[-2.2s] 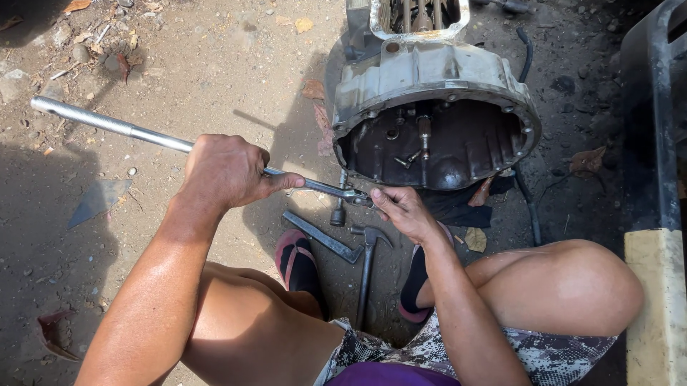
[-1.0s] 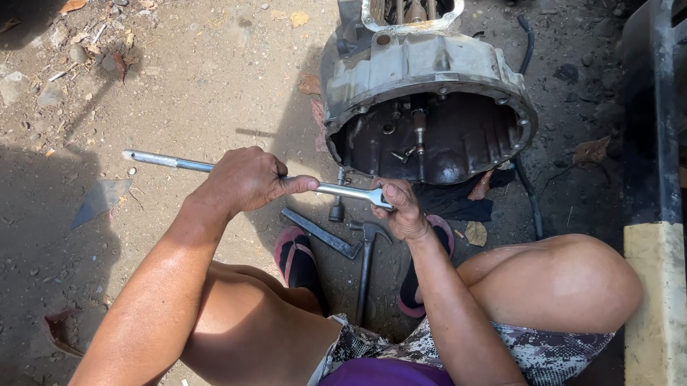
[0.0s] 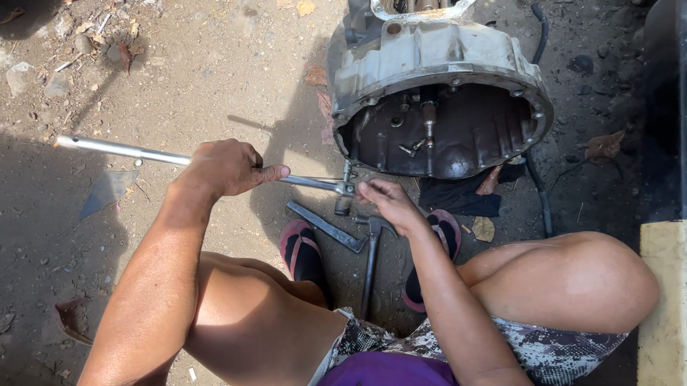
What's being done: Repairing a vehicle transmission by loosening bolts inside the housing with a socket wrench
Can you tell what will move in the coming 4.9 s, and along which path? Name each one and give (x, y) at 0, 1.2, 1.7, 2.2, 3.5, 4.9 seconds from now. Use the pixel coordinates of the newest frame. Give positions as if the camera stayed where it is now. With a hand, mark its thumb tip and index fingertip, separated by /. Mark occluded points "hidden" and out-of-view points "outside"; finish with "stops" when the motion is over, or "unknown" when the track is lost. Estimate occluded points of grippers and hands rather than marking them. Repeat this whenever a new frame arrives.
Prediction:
long chrome breaker bar: (204, 164) (174, 159) (167, 175) (236, 172) (321, 184) (321, 184)
socket extension with sockets: (345, 187) (336, 200) (363, 228) (444, 169) (483, 116) (474, 114)
left hand: (290, 168)/(246, 184) (237, 178)/(227, 176) (228, 179)/(216, 182) (270, 187)/(267, 182) (379, 206)/(377, 212) (439, 129)/(483, 136)
right hand: (360, 184)/(358, 194) (333, 225)/(334, 222) (371, 252)/(362, 244) (422, 197)/(417, 179) (467, 111)/(458, 117) (459, 89)/(456, 114)

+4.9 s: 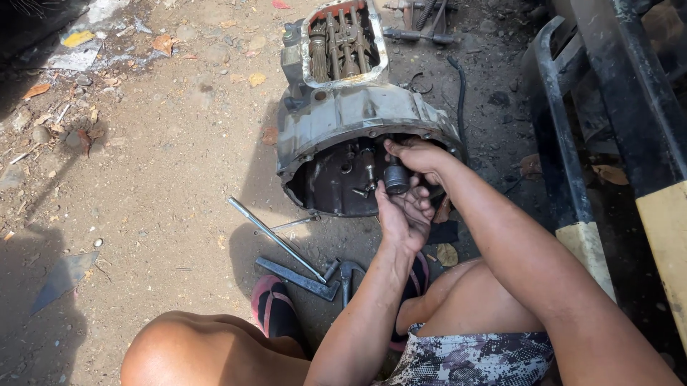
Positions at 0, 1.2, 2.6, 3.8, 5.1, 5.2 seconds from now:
left hand: (375, 180)/(413, 181) (390, 187)/(419, 184) (386, 179)/(401, 190) (380, 184)/(421, 192) (384, 182)/(405, 189) (376, 187)/(413, 189)

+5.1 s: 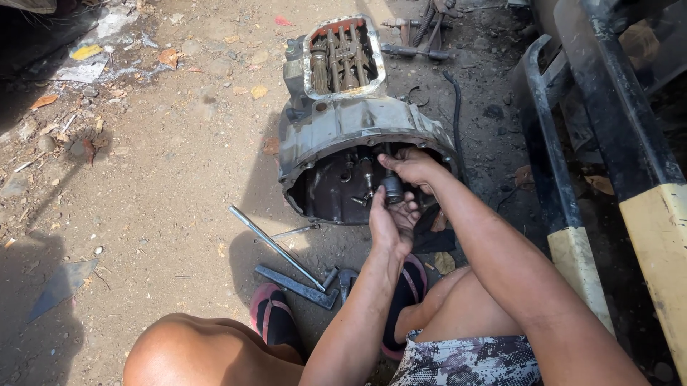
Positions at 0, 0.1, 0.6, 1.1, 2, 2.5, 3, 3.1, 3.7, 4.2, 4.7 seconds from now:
socket extension with sockets: (391, 176) (386, 176) (391, 176) (389, 176) (389, 169) (391, 166) (386, 161) (387, 165) (386, 159) (390, 159) (394, 154)
left hand: (377, 184)/(398, 191) (370, 189)/(406, 190) (378, 189)/(405, 189) (371, 189)/(409, 192) (368, 176)/(406, 184) (375, 175)/(400, 176) (385, 160)/(407, 172) (382, 161)/(409, 172) (371, 167)/(400, 171) (378, 171)/(405, 170) (378, 166)/(409, 166)
right hand: (379, 159)/(390, 171) (386, 156)/(386, 169) (385, 156)/(381, 173) (385, 159)/(382, 171) (386, 154)/(386, 164) (391, 149)/(395, 154) (377, 150)/(386, 158) (379, 143)/(379, 160) (385, 143)/(376, 157) (388, 139)/(378, 156) (389, 132)/(389, 144)

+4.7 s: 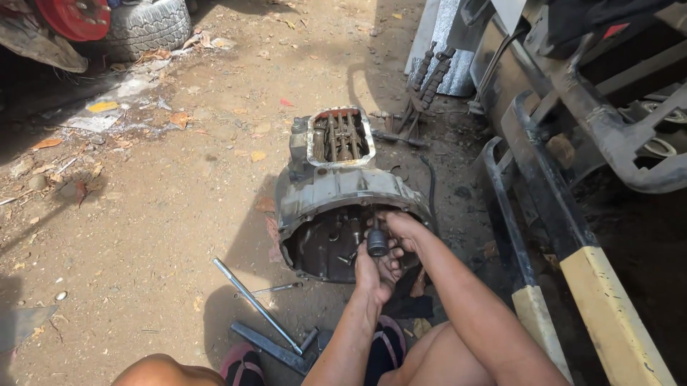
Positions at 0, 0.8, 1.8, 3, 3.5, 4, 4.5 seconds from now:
socket extension with sockets: (377, 232) (382, 244) (306, 281) (327, 261) (331, 287) (321, 343) (317, 350)
left hand: (363, 240)/(390, 243) (375, 244)/(379, 254) (324, 289)/(323, 295) (295, 279)/(314, 288) (335, 322)/(324, 322) (319, 358)/(310, 361) (316, 368)/(311, 365)
right hand: (374, 212)/(373, 222) (368, 231)/(380, 233) (319, 277)/(322, 273) (315, 269)/(314, 275) (315, 281)/(316, 287) (310, 339)/(316, 337) (322, 324)/(324, 331)

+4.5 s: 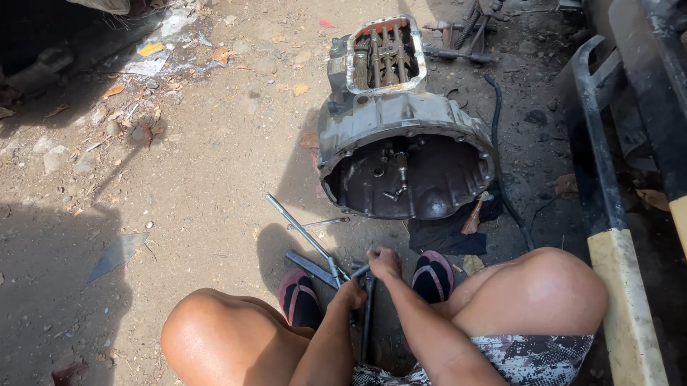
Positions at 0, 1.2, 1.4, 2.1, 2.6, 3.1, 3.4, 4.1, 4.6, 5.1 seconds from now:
socket extension with sockets: (359, 274) (336, 277) stops
left hand: (365, 290)/(361, 286) (343, 217)/(340, 201) (343, 216)/(341, 199) (390, 245)/(384, 240) (387, 248)/(383, 241) (389, 262)/(379, 253) (386, 265)/(378, 259) (377, 256)/(371, 242) (374, 259)/(368, 251) (371, 270)/(364, 258)
right hand: (368, 251)/(371, 258) (397, 185)/(406, 189) (401, 193)/(417, 195) (433, 130)/(432, 124) (430, 120)/(439, 119) (421, 187)/(427, 192) (406, 194)/(419, 190) (360, 172)/(368, 174) (360, 173)/(363, 170) (392, 202)/(399, 203)

